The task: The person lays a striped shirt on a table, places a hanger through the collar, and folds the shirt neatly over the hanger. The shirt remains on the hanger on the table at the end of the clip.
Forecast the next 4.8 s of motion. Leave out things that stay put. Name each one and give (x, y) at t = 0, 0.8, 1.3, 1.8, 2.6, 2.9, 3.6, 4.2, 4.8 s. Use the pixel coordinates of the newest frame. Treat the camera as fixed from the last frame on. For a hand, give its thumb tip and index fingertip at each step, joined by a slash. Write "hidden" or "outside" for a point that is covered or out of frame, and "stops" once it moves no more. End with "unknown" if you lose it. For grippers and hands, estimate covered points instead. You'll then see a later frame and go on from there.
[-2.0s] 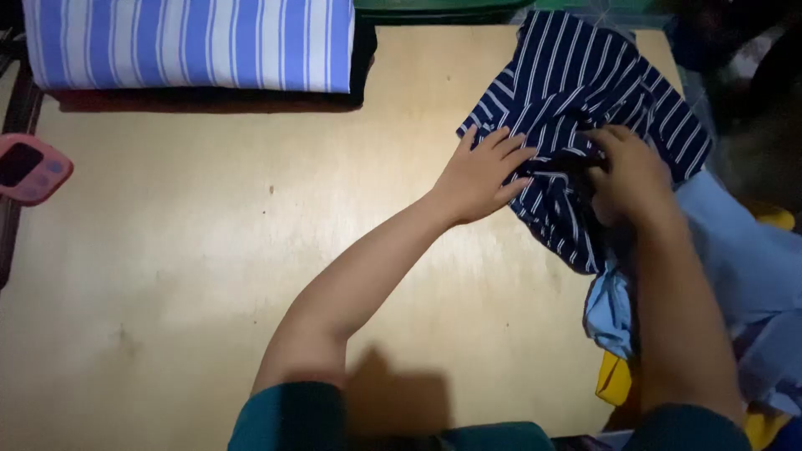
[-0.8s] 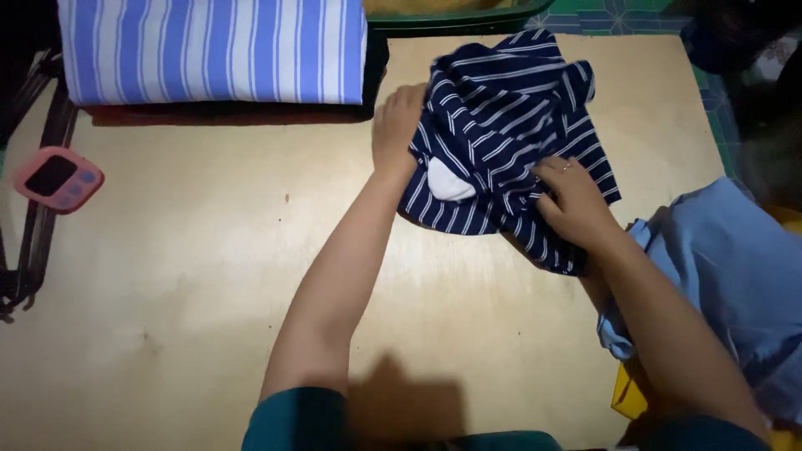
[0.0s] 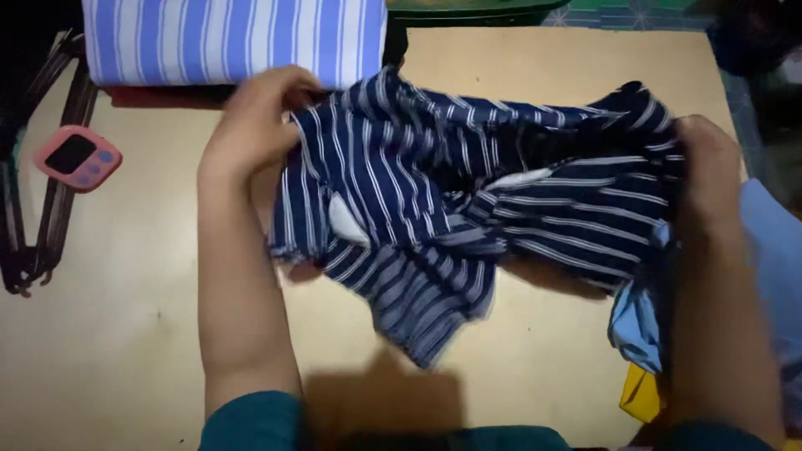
navy shirt with white stripes: (457, 200) (456, 199) (450, 209) (459, 212) (461, 195) (454, 201) (481, 248) (441, 243) (442, 246)
left hand: (292, 127)/(315, 88) (420, 148)/(411, 125) (394, 188)/(389, 172) (420, 291)/(424, 276) (300, 190)/(303, 184) (270, 234)/(286, 219) (372, 249)/(356, 203) (196, 172)/(177, 126) (368, 270)/(363, 226)
right hand: (690, 128)/(672, 146) (560, 181)/(573, 156) (557, 194)/(551, 165) (583, 153)/(602, 118) (485, 237)/(484, 231) (598, 229)/(603, 234) (514, 202)/(519, 157) (499, 217)/(491, 183) (513, 189)/(524, 150)

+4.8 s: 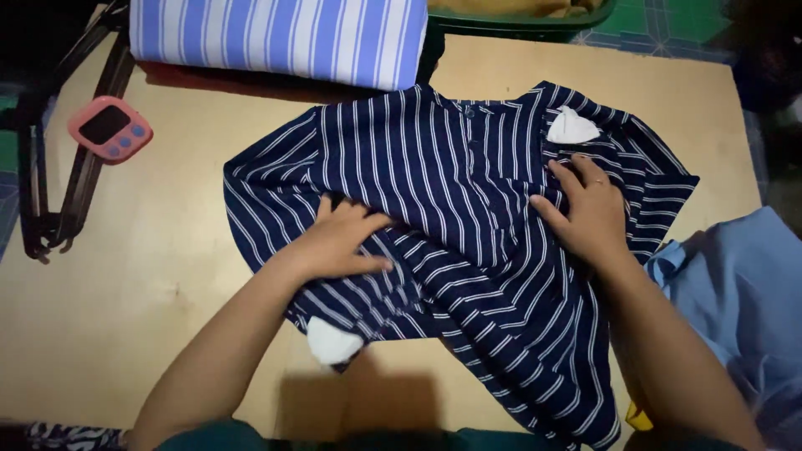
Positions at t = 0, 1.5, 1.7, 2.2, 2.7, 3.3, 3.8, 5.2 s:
navy shirt with white stripes: (464, 251) (430, 305) (428, 290) (430, 283) (430, 285) (433, 291) (425, 322) (406, 310)
left hand: (390, 268)/(386, 225) (283, 208)/(283, 197) (269, 152)/(275, 149) (296, 157)/(295, 132) (377, 294)/(375, 265) (361, 284)/(356, 291) (377, 240)/(388, 216) (349, 181)/(341, 136)
right hand: (537, 200)/(551, 163) (595, 196)/(597, 186) (659, 169)/(660, 157) (605, 176)/(614, 155) (511, 283)/(506, 243) (558, 281)/(547, 272) (544, 237)/(541, 230) (544, 224)/(554, 174)

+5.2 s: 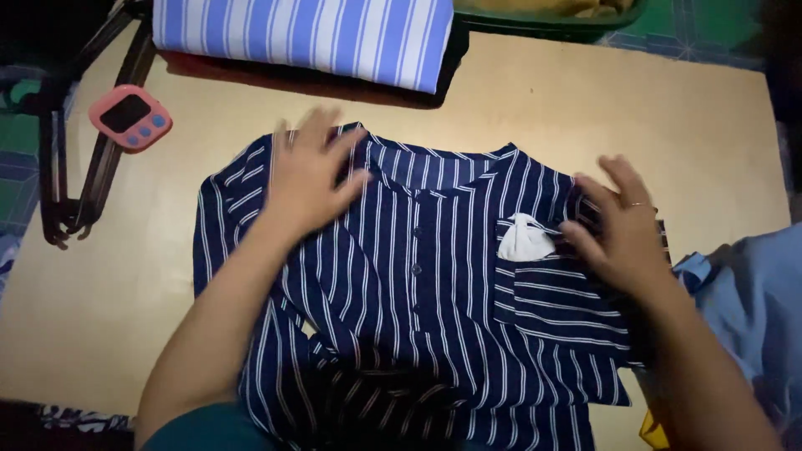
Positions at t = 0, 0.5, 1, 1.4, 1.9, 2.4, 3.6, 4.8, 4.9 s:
black plastic hanger: (68, 110) (68, 110) (68, 110) (61, 97) (38, 94) outside (484, 124) (518, 121) (491, 119)
left hand: (367, 174)/(361, 128) (391, 211)/(391, 163) (116, 57)/(90, 22) (37, 130)/(35, 147) (32, 131)/(28, 130) outside (435, 135)/(441, 117) (356, 153)/(361, 146) (359, 153)/(363, 144)
right hand: (565, 227)/(579, 176) (531, 240)/(529, 194) (534, 237)/(535, 196) (535, 232)/(539, 195) (537, 230)/(540, 197) (537, 232)/(540, 194) (536, 124)/(545, 122) (563, 126)/(577, 129) (538, 126)/(551, 129)

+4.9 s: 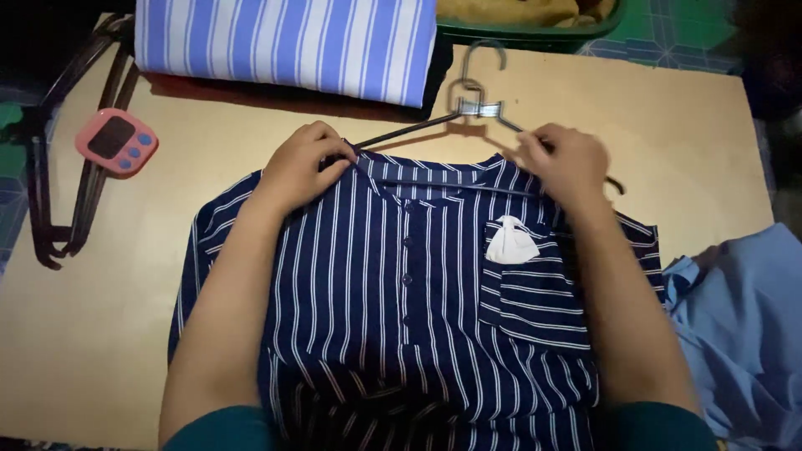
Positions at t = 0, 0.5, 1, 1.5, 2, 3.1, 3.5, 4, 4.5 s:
navy shirt with white stripes: (411, 307) (414, 305) (415, 311) (408, 302) (411, 302) (411, 303) (418, 297) (421, 300) (428, 297)
black plastic hanger: (476, 132) (449, 139) (406, 151) (394, 150) (382, 151) (356, 141) (358, 142) (378, 150) (436, 133)
left hand: (345, 170)/(349, 161) (336, 150)/(327, 140) (372, 158)/(370, 141) (357, 153)/(358, 132) (348, 133)/(349, 128) (328, 122)/(332, 123) (339, 132)/(336, 126) (360, 139)/(353, 134) (340, 146)/(337, 143)
right hand: (522, 138)/(535, 141) (506, 151)/(501, 140) (473, 167)/(464, 157) (478, 181)/(463, 162) (492, 174)/(478, 160) (476, 177)/(484, 172) (531, 173)/(532, 167) (490, 175)/(482, 156) (534, 164)/(536, 156)

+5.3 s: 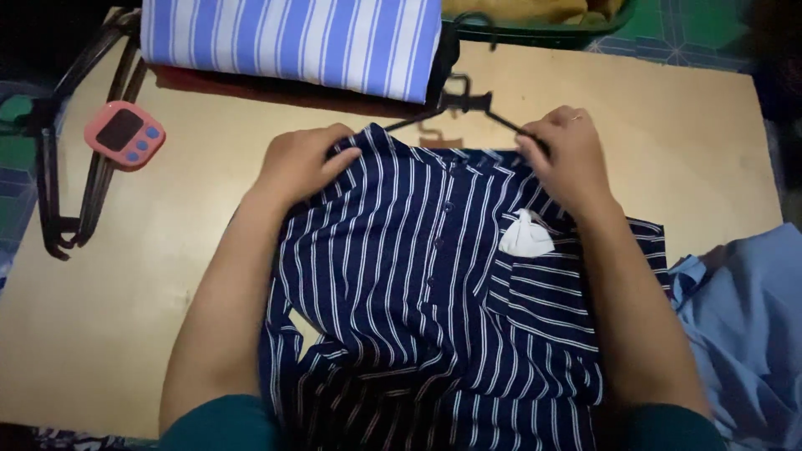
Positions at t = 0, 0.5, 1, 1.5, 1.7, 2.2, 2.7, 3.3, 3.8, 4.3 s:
left hand: (351, 154)/(348, 140) (327, 151)/(323, 154) (329, 147)/(325, 149) (391, 167)/(382, 119) (392, 175)/(385, 129) stops
right hand: (516, 141)/(524, 134) (553, 152)/(555, 145) (535, 158)/(542, 142) (533, 155)/(541, 142) (534, 156)/(542, 143) (533, 154)/(542, 141) (494, 170)/(494, 139) (497, 168)/(500, 136) (463, 191)/(465, 154) (459, 190)/(451, 152)

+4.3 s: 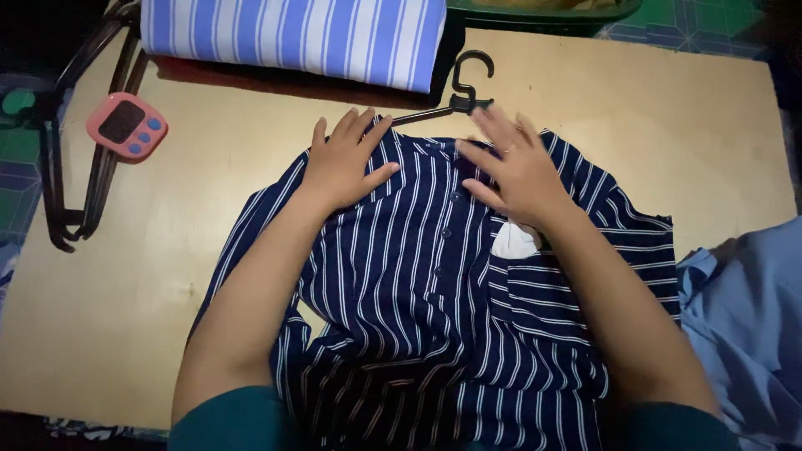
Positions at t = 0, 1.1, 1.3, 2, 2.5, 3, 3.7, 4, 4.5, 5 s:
left hand: (395, 166)/(387, 119) (393, 166)/(388, 119) (394, 167)/(388, 121) (391, 158)/(373, 113) (385, 158)/(364, 108) (385, 158)/(366, 112) (385, 157)/(368, 109) (386, 156)/(359, 109) (388, 155)/(358, 115) (387, 157)/(356, 117)
right hand: (462, 182)/(454, 143) (503, 153)/(500, 132) (506, 149)/(509, 129) (521, 142)/(520, 128) (605, 166)/(604, 160) (633, 225)/(648, 211) (643, 220)/(650, 214) (667, 209)/(671, 207) (677, 203)/(684, 195) (656, 244)/(660, 245)

